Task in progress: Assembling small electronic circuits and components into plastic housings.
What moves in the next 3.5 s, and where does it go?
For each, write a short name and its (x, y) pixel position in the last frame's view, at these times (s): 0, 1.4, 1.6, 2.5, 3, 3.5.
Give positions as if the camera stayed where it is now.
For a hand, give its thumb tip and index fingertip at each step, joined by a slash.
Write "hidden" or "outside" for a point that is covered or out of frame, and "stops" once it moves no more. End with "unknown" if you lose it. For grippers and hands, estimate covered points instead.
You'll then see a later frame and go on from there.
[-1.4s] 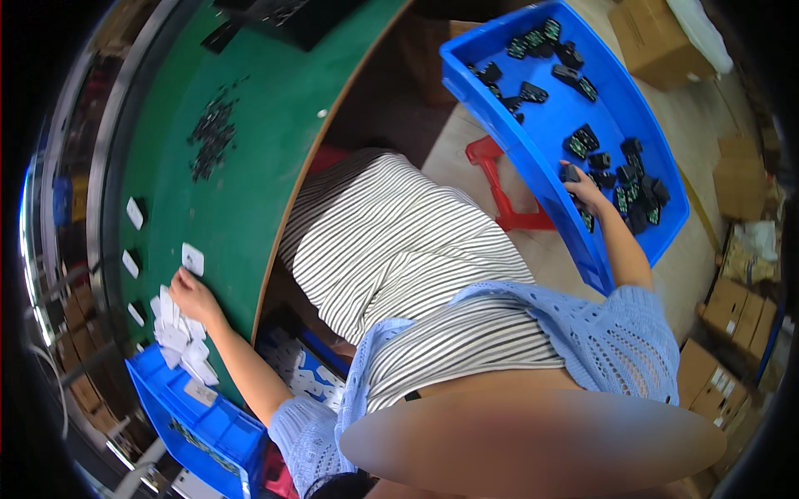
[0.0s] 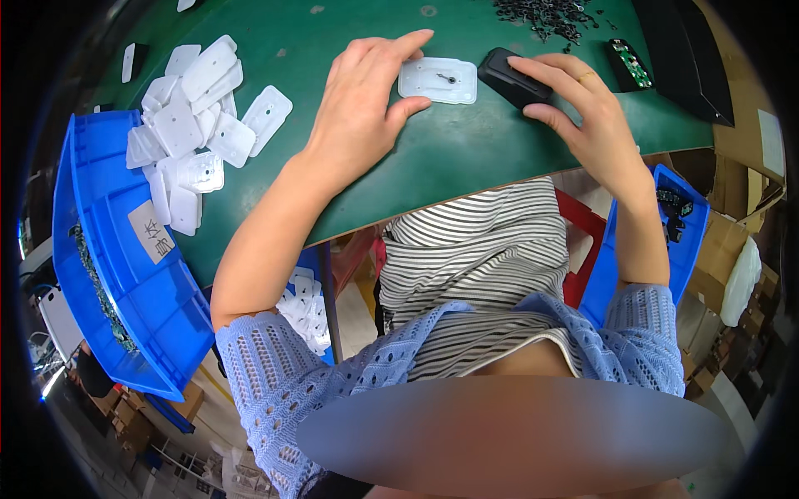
black plastic housing: (513, 77) outside hidden hidden hidden hidden
white plastic cover with black insert: (438, 80) outside hidden hidden hidden hidden
white plastic cover: (208, 69) (208, 69) (209, 68) (211, 64) (309, 6) (395, 19)
left hand: (418, 96)/(431, 31) (410, 2)/outside outside (218, 68)/(203, 54) (296, 6)/(298, 0) (390, 26)/(383, 20)
right hand: (530, 106)/(521, 61) outside outside outside outside outside

